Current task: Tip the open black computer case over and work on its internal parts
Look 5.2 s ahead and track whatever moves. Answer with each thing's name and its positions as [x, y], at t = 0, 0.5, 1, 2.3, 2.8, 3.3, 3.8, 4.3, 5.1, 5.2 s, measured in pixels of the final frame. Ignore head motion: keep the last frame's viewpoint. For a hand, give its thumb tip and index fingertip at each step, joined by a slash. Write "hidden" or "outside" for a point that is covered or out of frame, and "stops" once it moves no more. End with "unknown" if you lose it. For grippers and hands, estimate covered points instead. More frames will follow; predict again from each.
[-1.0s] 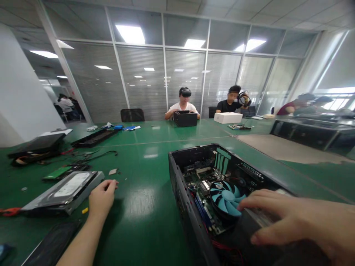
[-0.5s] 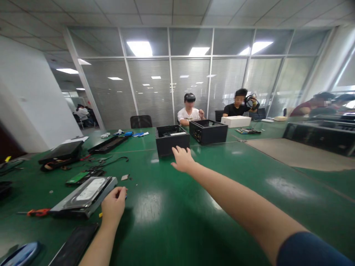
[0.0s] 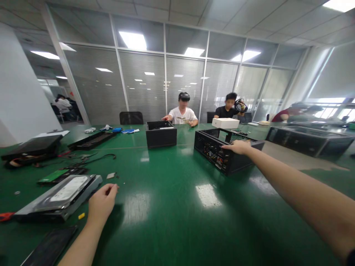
black computer case with dark fan: [226, 150] [231, 184] [216, 225] [233, 229] [251, 237] [225, 226] [165, 134] [183, 128] stops
left hand: [117, 185]/[118, 188] [126, 184]/[126, 186] [154, 194]/[165, 175] [176, 225]/[186, 200] [175, 229]/[189, 202] [154, 219]/[161, 192] [145, 190]/[144, 183] [159, 193]/[158, 188] [161, 193]/[160, 191] [161, 193]/[160, 191]
right hand: [223, 144]/[233, 147] [221, 210]/[228, 198] [200, 179]/[203, 168] [200, 171]/[198, 173] [205, 183]/[203, 178] outside/[226, 255] [167, 166]/[162, 152] [209, 178]/[208, 169] [214, 167]/[218, 154] [213, 165]/[218, 151]

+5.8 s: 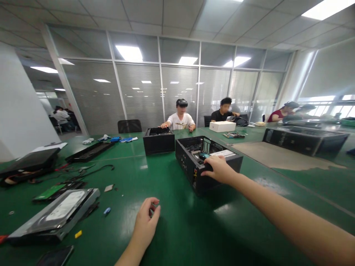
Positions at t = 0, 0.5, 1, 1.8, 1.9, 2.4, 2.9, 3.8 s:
black computer case with teal fan: [207, 163] [234, 240] [219, 223] [221, 228] [221, 228] [207, 218] [191, 207] [172, 139]
left hand: [159, 205]/[159, 203] [155, 205]/[156, 190] [162, 207]/[162, 193] [164, 207]/[163, 190] [164, 207]/[163, 190] [162, 209]/[163, 191] [146, 204]/[145, 197] [148, 209]/[149, 201]
right hand: [201, 173]/[205, 164] outside [196, 183]/[194, 180] [197, 177]/[194, 176] [195, 178]/[194, 177] unknown

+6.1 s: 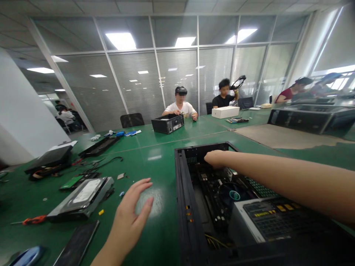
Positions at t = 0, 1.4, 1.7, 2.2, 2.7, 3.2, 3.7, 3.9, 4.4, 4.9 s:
black computer case with teal fan: [168, 123] [168, 123] [168, 123] [168, 123] [168, 123] [168, 123] [168, 123] [223, 145] [226, 160] [223, 200]
black computer case with dark fan: [236, 205] [204, 187] [159, 136] [157, 133] stops
round blue earbud case: [29, 256] [29, 256] [29, 256] [33, 251] [36, 247] [115, 205] [113, 206] [113, 207] [116, 200] [112, 206]
left hand: [149, 200]/[151, 186] [125, 220]/[126, 207] [96, 225]/[90, 221] [41, 245]/[24, 248] [54, 238]/[32, 244] [114, 216]/[122, 194] [117, 196]/[117, 189] [116, 200]/[115, 193] [128, 195]/[126, 189] [174, 227]/[182, 190]
right hand: [214, 166]/[210, 164] [214, 204]/[192, 188] [166, 159]/[164, 147] [203, 208]/[198, 195] [202, 198]/[198, 188] [202, 199]/[198, 190] [220, 150]/[220, 136] [211, 153]/[215, 143] [215, 177]/[217, 168] [230, 218]/[220, 202]

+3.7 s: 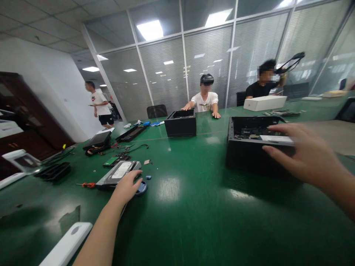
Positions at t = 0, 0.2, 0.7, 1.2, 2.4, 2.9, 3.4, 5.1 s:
black computer case with teal fan: [262, 144] [268, 144] [267, 165] [263, 215] [265, 218] [265, 218] [232, 179] [206, 111]
black computer case with dark fan: [181, 123] [181, 123] [181, 123] [181, 123] [181, 123] [181, 123] [181, 123] [280, 142]
round blue earbud case: [140, 188] [141, 189] [143, 183] [139, 188] [139, 188] [139, 188] [139, 188] [159, 186]
left hand: [144, 180]/[143, 173] [143, 183]/[142, 177] [152, 181]/[151, 175] [203, 230]/[211, 189] [203, 232]/[207, 190] [203, 233]/[207, 191] [166, 193]/[164, 175] [160, 190]/[161, 188]
right hand: [264, 148]/[264, 130] [245, 150]/[252, 138] [253, 180]/[256, 170] [282, 241]/[263, 214] [225, 158]/[223, 157] [238, 188]/[230, 169] [267, 211]/[231, 183] [285, 143]/[289, 138]

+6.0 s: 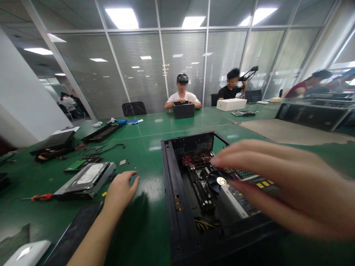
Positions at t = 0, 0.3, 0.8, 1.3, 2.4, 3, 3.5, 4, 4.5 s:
black computer case with teal fan: [184, 110] [184, 110] [184, 110] [184, 110] [184, 110] [184, 110] [220, 125] [229, 143] [231, 193]
black computer case with dark fan: [219, 194] [223, 194] [223, 194] [223, 194] [212, 184] [161, 117] stops
left hand: [138, 178]/[136, 174] [155, 188]/[158, 184] [161, 193]/[166, 192] [161, 193]/[166, 191] [150, 180]/[152, 178] [137, 175]/[139, 178] [149, 179]/[150, 180] [160, 181]/[162, 177] [206, 206]/[206, 209]
right hand: [230, 190]/[205, 166] [206, 159]/[192, 155] [204, 167]/[188, 159] [205, 163]/[189, 157] [258, 218]/[228, 195] [165, 170]/[163, 158] [213, 135]/[217, 121] [225, 147]/[225, 141] [220, 179]/[217, 176]

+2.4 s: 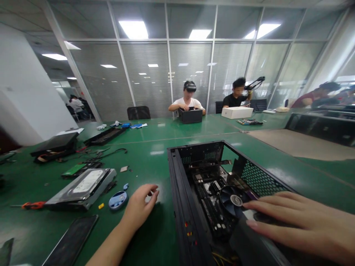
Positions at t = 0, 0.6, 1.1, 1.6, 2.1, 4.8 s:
black computer case with teal fan: [191, 115] [191, 115] [228, 132] [239, 152] [247, 215] hidden
black computer case with dark fan: [233, 207] [170, 122] stops
left hand: [154, 192]/[156, 190] [139, 187]/[141, 189] [153, 191]/[154, 192] [166, 196]/[168, 190] [236, 246]/[231, 245] [183, 194]/[198, 180]
right hand: [296, 258]/[256, 225] [170, 180]/[168, 167] [224, 144]/[228, 129] [239, 158]/[239, 151] [253, 207]/[245, 200] unknown

